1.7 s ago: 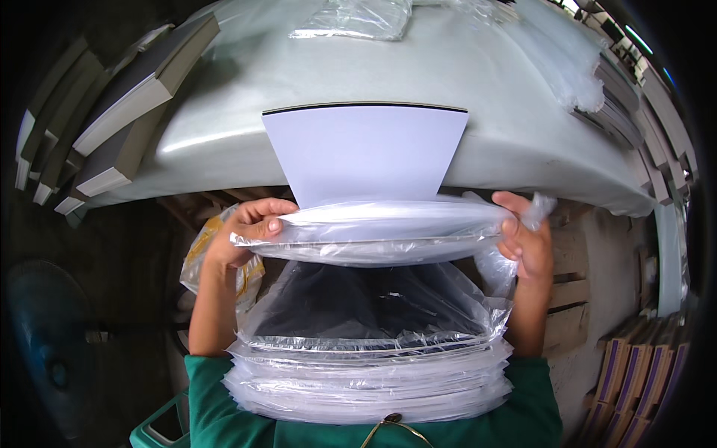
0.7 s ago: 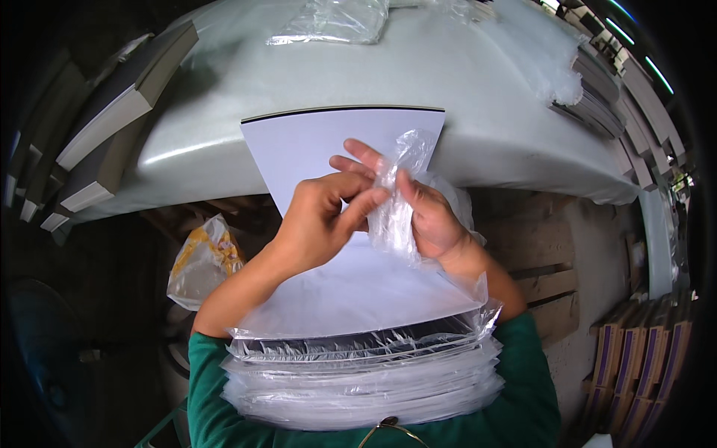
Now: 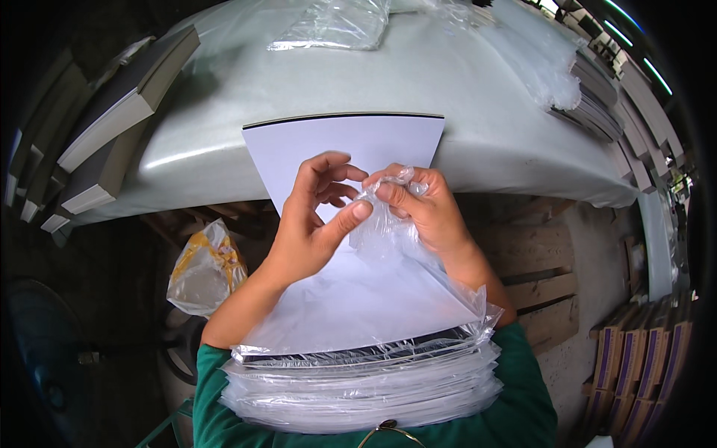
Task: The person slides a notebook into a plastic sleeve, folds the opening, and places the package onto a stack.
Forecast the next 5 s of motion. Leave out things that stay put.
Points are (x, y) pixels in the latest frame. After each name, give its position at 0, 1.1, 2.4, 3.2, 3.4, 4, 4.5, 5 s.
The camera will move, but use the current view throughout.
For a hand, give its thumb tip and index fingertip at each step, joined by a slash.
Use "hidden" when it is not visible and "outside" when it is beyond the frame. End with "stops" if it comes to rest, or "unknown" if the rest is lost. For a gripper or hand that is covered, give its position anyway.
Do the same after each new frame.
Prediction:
clear plastic sleeve: (387, 218) (368, 208) (355, 220) (360, 219) (362, 225) (353, 223) (330, 210) (320, 212)
left hand: (372, 199)/(357, 191) (334, 183)/(335, 192) (332, 198)/(313, 203) (331, 206)/(315, 201) (351, 226)/(358, 217) (336, 208)/(317, 204) (285, 161)/(303, 174) (201, 165)/(224, 155)
right hand: (380, 189)/(371, 186) (384, 189)/(380, 193) (387, 180)/(376, 196) (376, 191)/(368, 194) (387, 181)/(378, 193) (363, 205)/(363, 209) (369, 221)/(364, 241) (413, 226)/(400, 240)

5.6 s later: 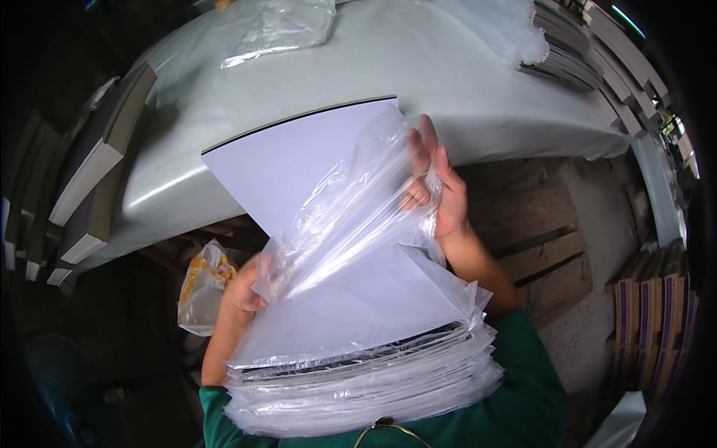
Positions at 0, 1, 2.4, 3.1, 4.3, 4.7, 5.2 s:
clear plastic sleeve: (345, 218) (348, 283) (334, 289) stops
clear plastic sleeve: hidden (458, 209) (335, 165) (370, 117) (362, 187) (353, 198) (394, 211)
thin black and white notebook: (305, 168) (348, 285) (334, 289) stops
left hand: (260, 260)/(282, 257) (270, 260)/(276, 254) (329, 163)/(324, 151) (324, 168)/(325, 153) (318, 176)/(326, 181) (314, 170)/(321, 183) (319, 249)/(329, 253)
right hand: (460, 151)/(410, 127) (410, 234)/(399, 228) (346, 146)/(339, 112) (370, 95)/(356, 103) (362, 163)/(350, 149) (366, 157)/(359, 152) (444, 156)/(432, 145)

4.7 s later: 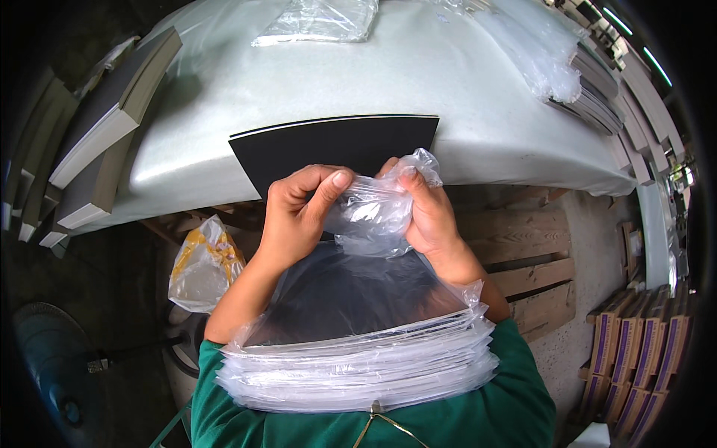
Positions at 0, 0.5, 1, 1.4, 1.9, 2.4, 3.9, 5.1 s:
clear plastic sleeve: (379, 209) (415, 226) (360, 228) (349, 211) (344, 253) (348, 223) (357, 286) (357, 286)
clear plastic sleeve: hidden hidden hidden hidden hidden hidden (383, 182) (367, 214)
thin black and white notebook: (336, 157) (336, 157) (336, 157) (336, 157) (343, 258) (348, 225) (357, 286) (357, 286)
left hand: (346, 176)/(348, 189) (340, 254)/(347, 258) (272, 178)/(288, 186) (230, 248)/(233, 225) (244, 248)/(243, 234) (276, 228)/(285, 224) (351, 172)/(351, 183) (275, 204)/(286, 211)
right hand: (398, 171)/(390, 164) (472, 185)/(462, 172) (451, 228)/(421, 208) (438, 183)/(450, 177) (454, 213)/(455, 195) (428, 228)/(428, 232) (384, 161)/(375, 162) (465, 205)/(442, 190)

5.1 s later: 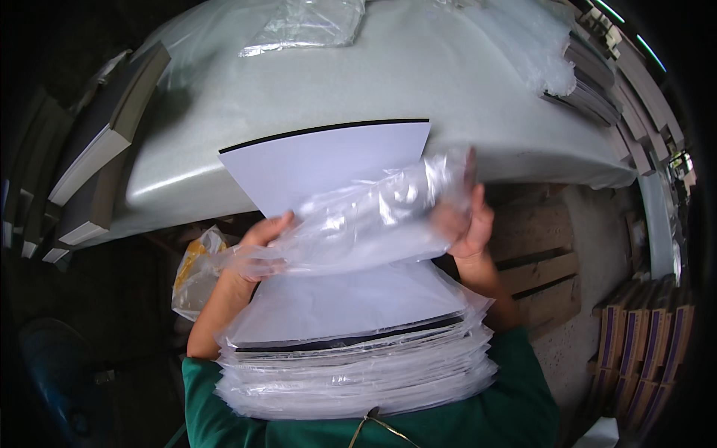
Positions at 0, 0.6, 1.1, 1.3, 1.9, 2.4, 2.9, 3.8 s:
clear plastic sleeve: (358, 222) (326, 216) (352, 270) (348, 273) (355, 295) stops
clear plastic sleeve: hidden hidden hidden hidden (419, 221) (395, 211) (360, 216) (340, 215)
thin black and white notebook: (327, 166) (328, 225) (353, 272) (348, 276) (355, 295) stops
left hand: (266, 215)/(278, 222) (221, 234)/(226, 231) (283, 244)/(287, 245) (286, 250)/(287, 253) (362, 198)/(351, 200) (354, 193)/(353, 204) (327, 206)/(337, 218) (239, 271)/(249, 237)
right hand: (457, 209)/(433, 193) (451, 189)/(441, 167) (401, 232)/(396, 232) (412, 222)/(410, 221) (390, 180)/(370, 167) (389, 181)/(389, 191) (397, 218)/(409, 210) (443, 193)/(439, 184)

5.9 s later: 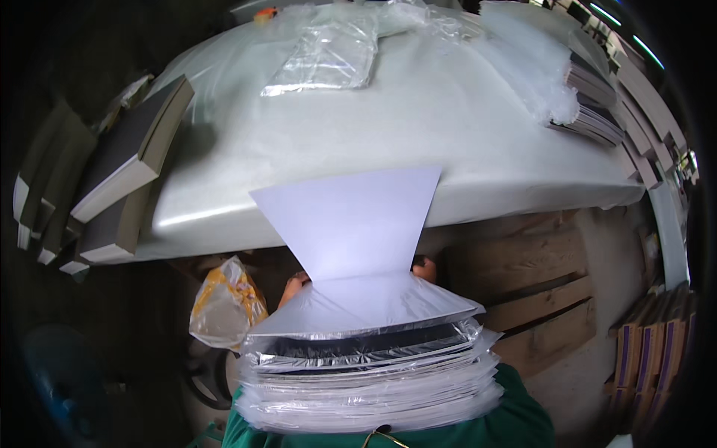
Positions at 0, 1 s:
clear plastic sleeve: (364, 308) (350, 275)
thin black and white notebook: (364, 308) (350, 275)
bundle of clear plastic sleeves: (327, 54) (351, 81)
left hand: (310, 276)/(316, 280) (297, 128)/(304, 122)
right hand: (412, 264)/(415, 256) (416, 289)/(384, 277)

